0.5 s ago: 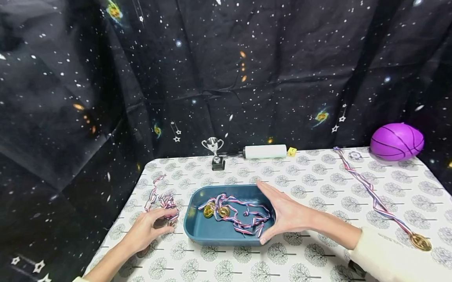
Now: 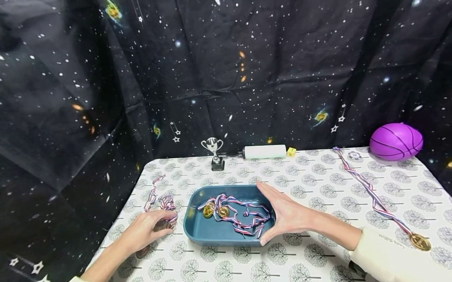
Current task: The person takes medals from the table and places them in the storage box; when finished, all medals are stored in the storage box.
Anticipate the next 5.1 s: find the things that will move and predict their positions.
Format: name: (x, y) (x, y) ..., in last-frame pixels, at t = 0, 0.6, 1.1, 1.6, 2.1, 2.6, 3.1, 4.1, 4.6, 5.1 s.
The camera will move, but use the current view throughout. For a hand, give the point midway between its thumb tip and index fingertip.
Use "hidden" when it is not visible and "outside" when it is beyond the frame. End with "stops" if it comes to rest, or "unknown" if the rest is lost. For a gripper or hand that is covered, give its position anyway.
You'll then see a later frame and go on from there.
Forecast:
silver medal with striped ribbon: (169, 213) (166, 208) (168, 198) (193, 200) (224, 212) (237, 215) (243, 219) (244, 204) (246, 209) (234, 209)
left hand: (174, 220) (168, 205) (164, 191) (191, 193) (225, 204) (241, 216) (247, 220) (243, 198) (244, 206) (232, 205)

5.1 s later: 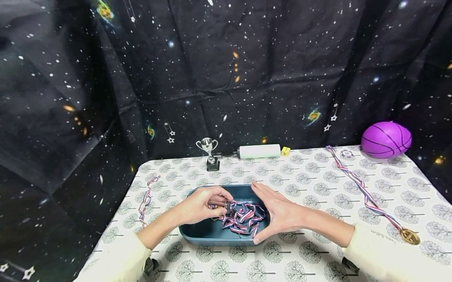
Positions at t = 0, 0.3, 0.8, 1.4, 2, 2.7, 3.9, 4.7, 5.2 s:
silver medal with striped ribbon: (230, 208) (220, 209) stops
silver medal with striped ribbon: (143, 210) (143, 210) (143, 210) (143, 210) (143, 210) (135, 253) (132, 215) (173, 177) (199, 168)
left hand: (227, 205) (222, 204) (203, 195) (159, 197) (145, 238) (141, 251) (135, 214) (174, 174) (204, 166)

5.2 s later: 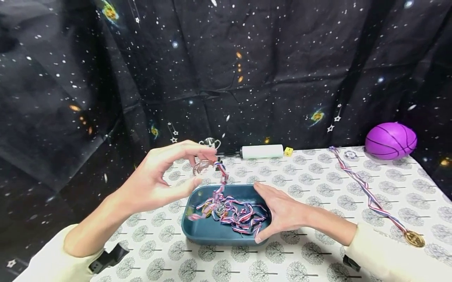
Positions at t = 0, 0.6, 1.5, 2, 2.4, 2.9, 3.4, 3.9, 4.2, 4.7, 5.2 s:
silver medal with striped ribbon: (203, 168) (227, 175) (217, 204) (214, 205) stops
left hand: (207, 166) (228, 173) (216, 198) (215, 202) (209, 197) (197, 200) (194, 207) stops

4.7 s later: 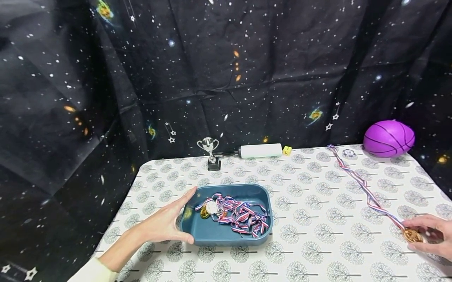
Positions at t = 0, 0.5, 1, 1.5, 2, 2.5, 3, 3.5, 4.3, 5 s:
bronze-gold medal with striped ribbon: (412, 236) (412, 235) (407, 221) (386, 183) (366, 149) (345, 131) (314, 121) (291, 104) (256, 141) (239, 183)
right hand: (397, 232) (399, 232) (394, 219) (377, 184) (359, 150) (337, 132) (307, 122) (284, 104) (251, 141) (236, 182)

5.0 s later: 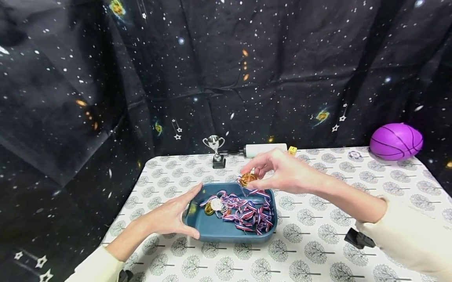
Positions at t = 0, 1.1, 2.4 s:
bronze-gold medal with striped ribbon: (249, 180) (225, 200) (211, 205)
right hand: (243, 180) (219, 199) (211, 202)

